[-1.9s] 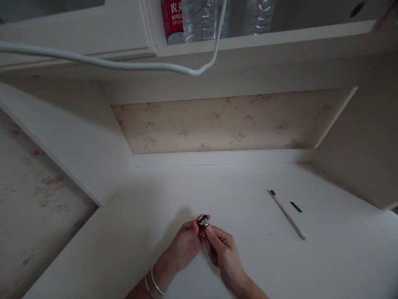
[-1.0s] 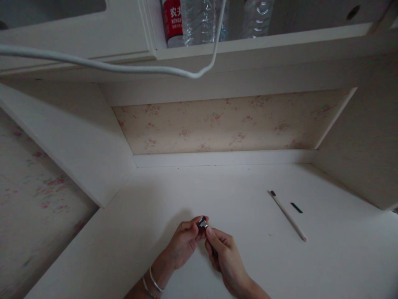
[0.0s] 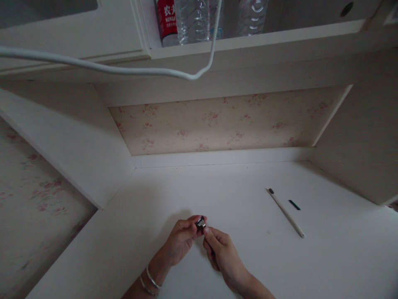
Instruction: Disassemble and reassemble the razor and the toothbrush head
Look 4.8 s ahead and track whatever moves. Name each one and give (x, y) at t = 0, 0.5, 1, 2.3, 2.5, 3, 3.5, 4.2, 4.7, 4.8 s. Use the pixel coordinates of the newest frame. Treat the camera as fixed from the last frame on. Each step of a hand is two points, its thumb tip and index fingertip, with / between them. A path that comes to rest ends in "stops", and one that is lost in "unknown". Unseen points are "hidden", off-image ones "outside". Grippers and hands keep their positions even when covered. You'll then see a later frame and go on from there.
black and silver razor: (208, 238) (207, 238) (206, 238) (207, 237) (206, 237) (209, 243) (214, 233) (266, 201) (270, 197) (270, 197)
left hand: (196, 226)/(199, 222) (195, 225)/(199, 217) (198, 228)/(203, 221) (198, 224)/(202, 217) (197, 222)/(201, 215) (196, 219)/(202, 214) (193, 216)/(199, 213) (195, 216)/(201, 214) (198, 218)/(205, 218) (198, 218)/(205, 219)
right hand: (205, 226)/(206, 245) (206, 225)/(205, 246) (204, 227)/(207, 247) (206, 225)/(207, 245) (207, 223)/(206, 245) (206, 229)/(200, 231) (215, 220)/(211, 220) (262, 200)/(261, 201) (267, 197)/(270, 201) (267, 197)/(270, 201)

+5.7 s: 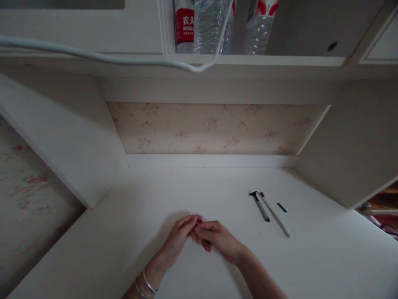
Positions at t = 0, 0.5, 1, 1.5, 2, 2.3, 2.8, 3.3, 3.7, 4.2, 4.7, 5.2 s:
left hand: (196, 216)/(203, 220) (192, 214)/(203, 221) (193, 214)/(203, 221) (198, 222)/(204, 224) (199, 221)/(204, 225) (199, 222)/(204, 227) stops
right hand: (197, 228)/(196, 239) (188, 223)/(185, 235) (187, 225)/(185, 236) (187, 246)/(190, 249) (189, 249)/(189, 249) (187, 251)/(192, 250) (186, 250)/(190, 253) stops

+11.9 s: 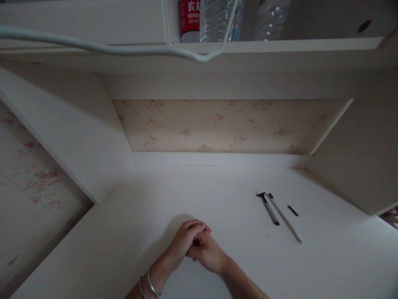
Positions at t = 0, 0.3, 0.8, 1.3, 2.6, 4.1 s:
right hand: (192, 255)/(189, 256) (191, 255)/(190, 255) (191, 255)/(190, 255) (190, 255)/(189, 255) (190, 254)/(190, 255) (254, 203)/(253, 201)

